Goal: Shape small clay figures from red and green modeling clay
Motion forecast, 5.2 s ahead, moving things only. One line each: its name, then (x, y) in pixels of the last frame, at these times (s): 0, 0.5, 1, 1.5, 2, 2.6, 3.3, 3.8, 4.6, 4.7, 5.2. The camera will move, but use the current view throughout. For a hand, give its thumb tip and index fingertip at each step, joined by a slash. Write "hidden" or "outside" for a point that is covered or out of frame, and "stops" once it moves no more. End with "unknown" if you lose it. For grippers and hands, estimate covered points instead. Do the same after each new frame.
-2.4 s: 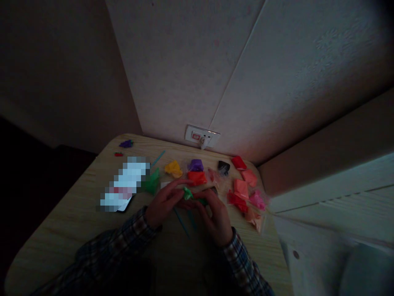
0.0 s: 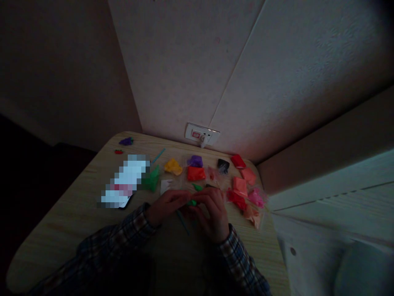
light green clay lump: (193, 202) (193, 197) (194, 199) (192, 201) (193, 200) (188, 193) (192, 200) (196, 199) (192, 206) (192, 207) (191, 200)
left hand: (196, 201)/(197, 206) (194, 197)/(195, 203) (194, 200)/(196, 193) (192, 204)/(188, 201) (187, 196)/(191, 196) (193, 199)/(189, 193) (188, 199)/(190, 200) (195, 207)/(199, 197) (190, 200)/(189, 209) (189, 201)/(189, 210) (195, 206)/(191, 202)
right hand: (193, 204)/(191, 202) (199, 202)/(196, 186) (196, 204)/(191, 198) (198, 201)/(193, 210) (194, 207)/(187, 223) (190, 209)/(190, 211) (188, 206)/(192, 209) (201, 203)/(201, 222) (188, 210)/(192, 213) (189, 209)/(193, 216) (196, 201)/(196, 213)

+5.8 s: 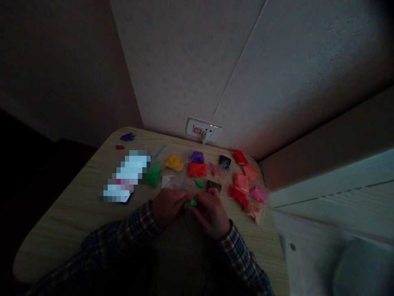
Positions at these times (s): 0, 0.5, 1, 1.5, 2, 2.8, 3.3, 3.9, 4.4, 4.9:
light green clay lump: (191, 202) (193, 194) (194, 197) (192, 193) (193, 194) (190, 195) (193, 199) stops
left hand: (191, 196)/(184, 210) (195, 199)/(191, 200) (192, 197)/(192, 205) (189, 189)/(193, 195) (196, 201)/(196, 202) (194, 193)/(196, 196) (195, 197)/(204, 193) (194, 204)/(192, 199) (190, 196)/(198, 195) (194, 199)/(196, 199)
right hand: (188, 206)/(194, 210) (197, 197)/(200, 213) stops

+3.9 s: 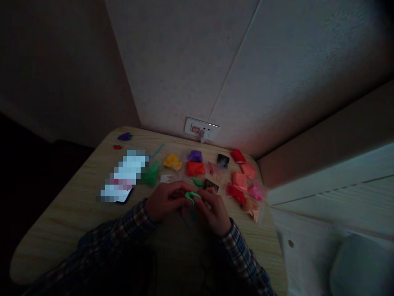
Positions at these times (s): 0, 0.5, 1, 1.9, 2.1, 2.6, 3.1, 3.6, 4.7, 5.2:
light green clay lump: (192, 197) (193, 195) (194, 196) (198, 194) (197, 195) (187, 189) (198, 193) (196, 195) (190, 200) (198, 197)
left hand: (193, 202)/(191, 198) (188, 195)/(197, 194) (192, 198)/(194, 198) (190, 202)/(201, 191) (192, 205)/(200, 194) (190, 191)/(192, 190) (193, 205)/(203, 187) (190, 198)/(198, 192) (191, 195)/(191, 197) (196, 206)/(199, 194)
right hand: (194, 197)/(196, 211) (191, 197)/(193, 211) (193, 196)/(192, 212) (190, 196)/(193, 208) (191, 196)/(195, 213) (189, 198)/(189, 201) (194, 193)/(198, 204) (198, 195)/(197, 212) (186, 206)/(188, 215) (194, 199)/(193, 208)

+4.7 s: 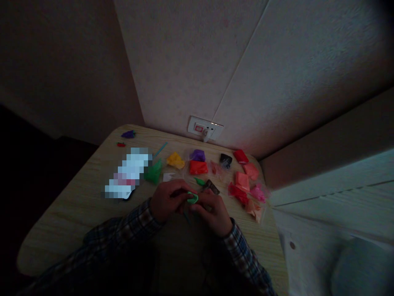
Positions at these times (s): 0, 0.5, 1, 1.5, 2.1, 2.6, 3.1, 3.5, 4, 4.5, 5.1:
light green clay lump: (193, 198) (200, 196) (189, 191) (195, 196) (198, 198) (191, 195) (195, 200) (198, 199) (199, 199) (201, 207) (199, 194)
left hand: (193, 194)/(194, 196) (198, 205)/(202, 193) (192, 190)/(192, 189) (189, 196)/(199, 195) (198, 207)/(205, 191) (186, 188)/(197, 188) (193, 204)/(206, 183) (198, 201)/(200, 194) (194, 198)/(210, 190) (201, 216)/(208, 198) (197, 204)/(206, 182)
right hand: (189, 205)/(191, 213) (196, 198)/(195, 207) (192, 199)/(191, 205) (193, 197)/(192, 204) (200, 192)/(197, 207) (196, 197)/(187, 219) (198, 192)/(198, 201) (197, 195)/(188, 203) (197, 202)/(192, 217) (202, 206)/(199, 230) (201, 192)/(197, 208)

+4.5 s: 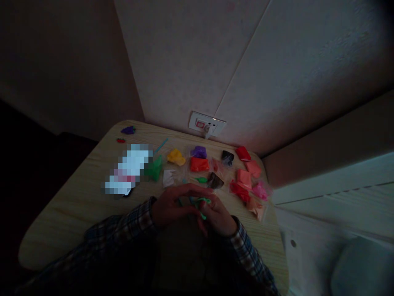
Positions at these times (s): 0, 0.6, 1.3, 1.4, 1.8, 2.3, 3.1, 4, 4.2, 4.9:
light green clay lump: (202, 204) (200, 191) (194, 199) (196, 200) (200, 197) (198, 198) (196, 201) (197, 199) (196, 197) (198, 193)
left hand: (202, 214)/(209, 195) (197, 201)/(207, 179) (196, 192)/(199, 188) (197, 195)/(203, 188) (199, 208)/(209, 181) (205, 213)/(211, 188) (197, 195)/(198, 192) (199, 201)/(203, 193) (191, 192)/(203, 190) (198, 197)/(207, 189)
right hand: (203, 203)/(199, 228) (202, 189)/(197, 205) (198, 203)/(184, 219) (199, 203)/(188, 223) (200, 195)/(196, 212) (201, 191)/(196, 210) (197, 212)/(186, 232) (204, 196)/(194, 216) (197, 202)/(184, 216) (199, 193)/(197, 211)

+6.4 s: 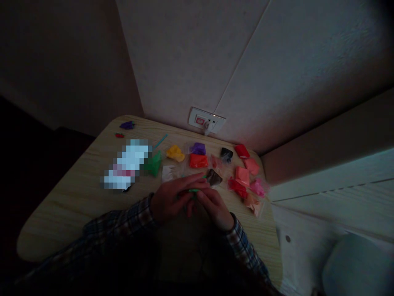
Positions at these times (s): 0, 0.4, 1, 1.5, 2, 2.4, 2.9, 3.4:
light green clay lump: (193, 191) (197, 194) (198, 196) (192, 190) (180, 177) (179, 172) (180, 175) (181, 178)
left hand: (195, 195)/(207, 178) (197, 196)/(205, 184) (193, 192)/(204, 187) (200, 195)/(205, 188) (184, 177)/(187, 166) (184, 172)/(185, 166) (179, 166)/(179, 165) (186, 174)/(190, 172)
right hand: (197, 192)/(186, 210) (197, 189)/(193, 208) (198, 197)/(187, 208) (200, 193)/(193, 216) (219, 176)/(207, 185) (208, 179)/(203, 179) (201, 183)/(200, 171) (204, 179)/(202, 180)

